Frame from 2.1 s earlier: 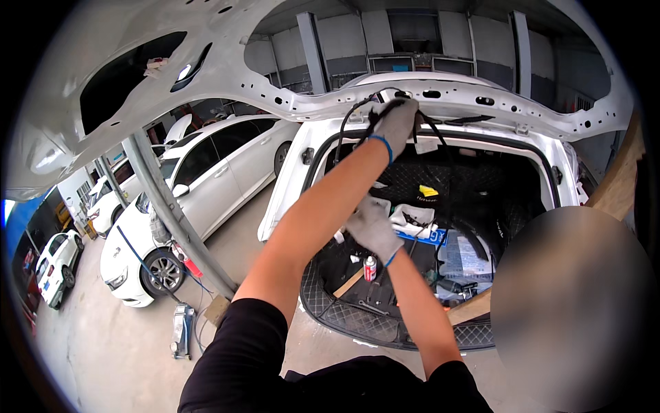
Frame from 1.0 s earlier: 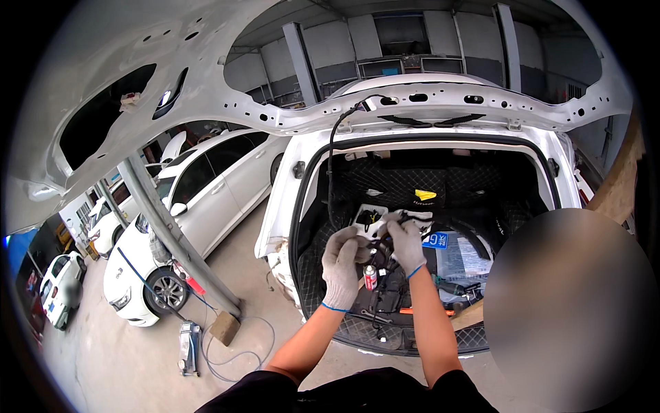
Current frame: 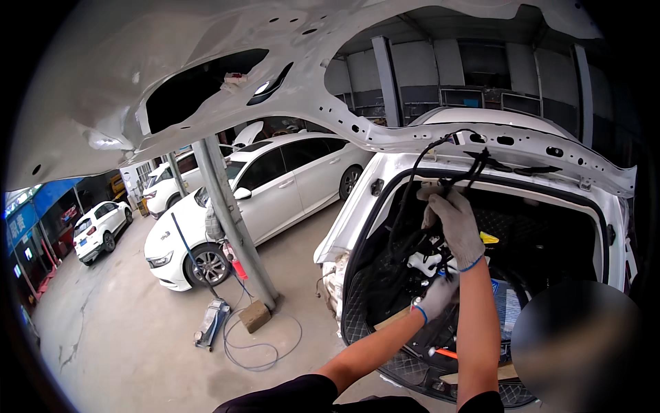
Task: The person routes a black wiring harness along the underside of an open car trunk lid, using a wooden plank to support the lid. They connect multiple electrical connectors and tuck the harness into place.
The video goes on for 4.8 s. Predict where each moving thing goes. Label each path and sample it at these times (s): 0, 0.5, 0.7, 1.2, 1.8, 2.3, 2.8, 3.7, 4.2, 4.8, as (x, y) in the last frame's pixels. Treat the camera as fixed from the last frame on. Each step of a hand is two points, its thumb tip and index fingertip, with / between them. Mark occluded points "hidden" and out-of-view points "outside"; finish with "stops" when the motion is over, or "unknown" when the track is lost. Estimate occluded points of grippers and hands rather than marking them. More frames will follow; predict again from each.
black wiring harness: (428, 212) (446, 233) (447, 222) (447, 228) (417, 225) (411, 203) (356, 191) (394, 277) (379, 210) (370, 186)
left hand: (454, 285)/(457, 278) (444, 246)/(450, 236) (438, 246)/(445, 235) (419, 281)/(422, 265) (414, 283)/(416, 278) (410, 258)/(386, 204) (307, 224)/(317, 209) (410, 280)/(408, 261) (365, 203)/(371, 198) (345, 153)/(372, 161)
right hand: (435, 197)/(423, 198) (464, 236)/(463, 232) (455, 245)/(454, 234) (455, 238)/(458, 229) (429, 240)/(440, 231) (395, 248)/(405, 222) (501, 217)/(504, 211) (414, 244)/(407, 236) (455, 225)/(466, 201) (463, 151)/(462, 118)

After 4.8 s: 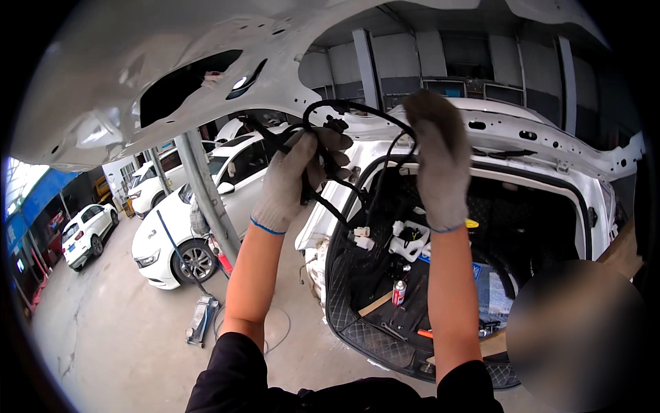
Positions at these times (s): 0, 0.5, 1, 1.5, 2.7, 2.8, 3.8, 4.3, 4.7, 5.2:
black wiring harness: (335, 165) (329, 147) (343, 99) (345, 109) (365, 140) (365, 141) (351, 194) (382, 142) (419, 158) (430, 201)
left hand: (311, 136)/(337, 144) (360, 159)/(365, 144) (306, 171)/(319, 146) (305, 167)/(316, 137) (379, 166)/(366, 144) (377, 160)/(363, 141) (349, 84)/(357, 71) (355, 43)/(357, 34) (401, 89)/(401, 79) (440, 164)/(439, 160)
right hand: (421, 131)/(419, 101) (381, 154)/(382, 124) (473, 132)/(466, 120) (457, 133)/(452, 122) (269, 136)/(285, 119) (263, 151)/(275, 130) (383, 276)/(398, 257) (420, 239)/(429, 229) (423, 254)/(445, 236) (468, 251)/(480, 244)

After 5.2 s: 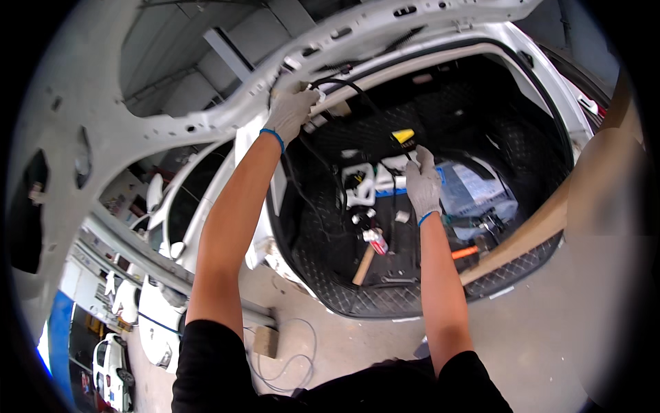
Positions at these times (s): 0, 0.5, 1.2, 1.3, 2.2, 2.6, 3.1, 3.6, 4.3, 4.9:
black wiring harness: (335, 139) (376, 200) (377, 244) (373, 252) (363, 284) (351, 293) (383, 270) (379, 256) (381, 274) (333, 308)
left hand: (318, 95)/(317, 93) (378, 165)/(380, 167) (384, 228)/(385, 227) (382, 239)/(383, 239) (350, 288)/(355, 285) (356, 300)/(365, 297) (356, 327)/(363, 324) (346, 277)/(345, 270) (352, 231)/(351, 226) (331, 268)/(334, 261)
right hand: (412, 164)/(421, 150) (419, 310)/(426, 307) (425, 380)/(428, 377) (421, 375)/(424, 372) (405, 243)/(407, 232) (368, 241)/(371, 221) (408, 229)/(420, 214) (416, 247)/(426, 234) (425, 272)/(433, 262) (388, 267)/(392, 245)

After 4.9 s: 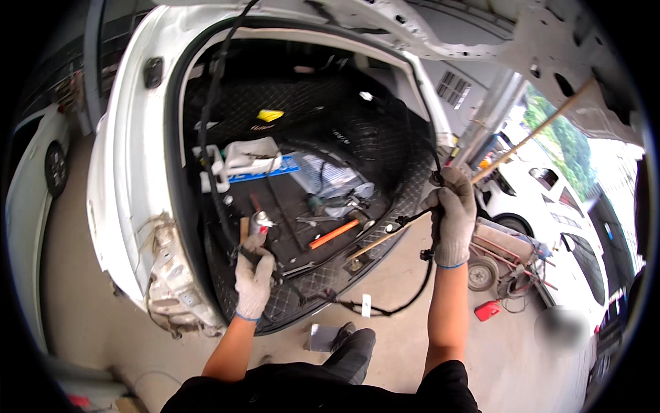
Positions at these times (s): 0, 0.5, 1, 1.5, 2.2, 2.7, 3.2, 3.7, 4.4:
black wiring harness: (335, 299) (396, 334) (497, 197) (470, 111) (537, 70) (534, 79) (558, 65) (557, 43) hidden
left hand: (265, 259)/(265, 249) (293, 268)/(313, 244) (551, 151)/(507, 163) outside (581, 80)/(571, 99) (566, 33)/(559, 46) (593, 48)/(572, 57) unknown
right hand: (441, 194)/(442, 173) (586, 211)/(592, 187) (559, 232)/(549, 216) (624, 199)/(619, 177) unknown

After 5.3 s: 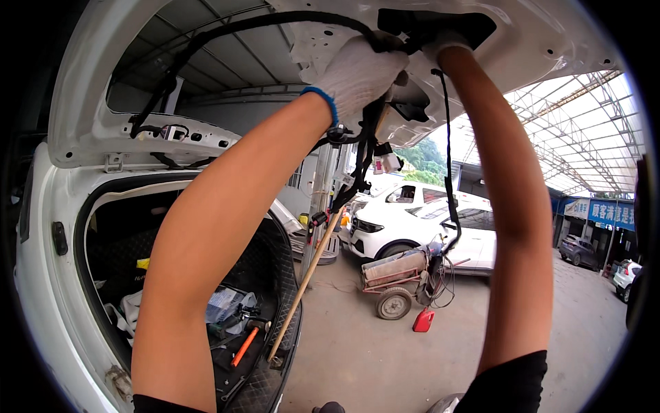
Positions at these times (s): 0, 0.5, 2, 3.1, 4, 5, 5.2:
black wiring harness: (376, 88) (360, 84) (359, 53) (446, 66) (432, 83) (464, 66) (471, 62)
left hand: (400, 62)/(400, 71) (396, 44)/(385, 63) (312, 23)/(326, 47) outside (265, 2)/(278, 23) (258, 16)/(277, 26) (257, 18)/(277, 28)
right hand: (419, 36)/(414, 32) (427, 133)/(440, 100) (397, 21)/(396, 19) (416, 39)/(416, 38) (413, 45)/(415, 41) (436, 43)/(439, 36) (437, 43)/(440, 36)

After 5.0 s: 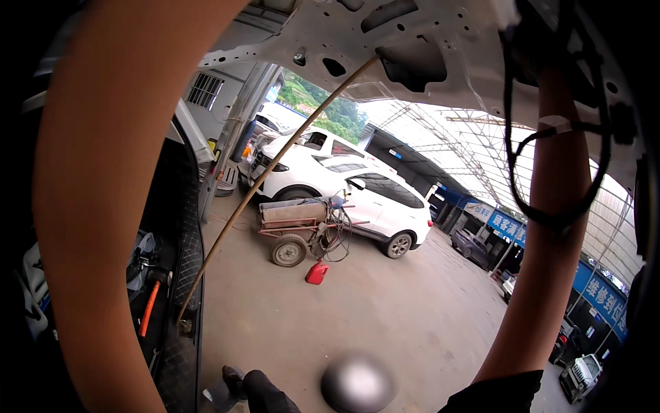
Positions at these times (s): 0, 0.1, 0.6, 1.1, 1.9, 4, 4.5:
black wiring harness: (547, 93) (557, 98) (557, 99) (504, 89) (558, 140) (539, 86) (532, 14)
right hand: (493, 37)/(495, 33) (493, 38)/(497, 34) (495, 43)/(499, 39) (487, 50)/(493, 45) (470, 44)/(478, 36) (581, 58)/(561, 51) unknown

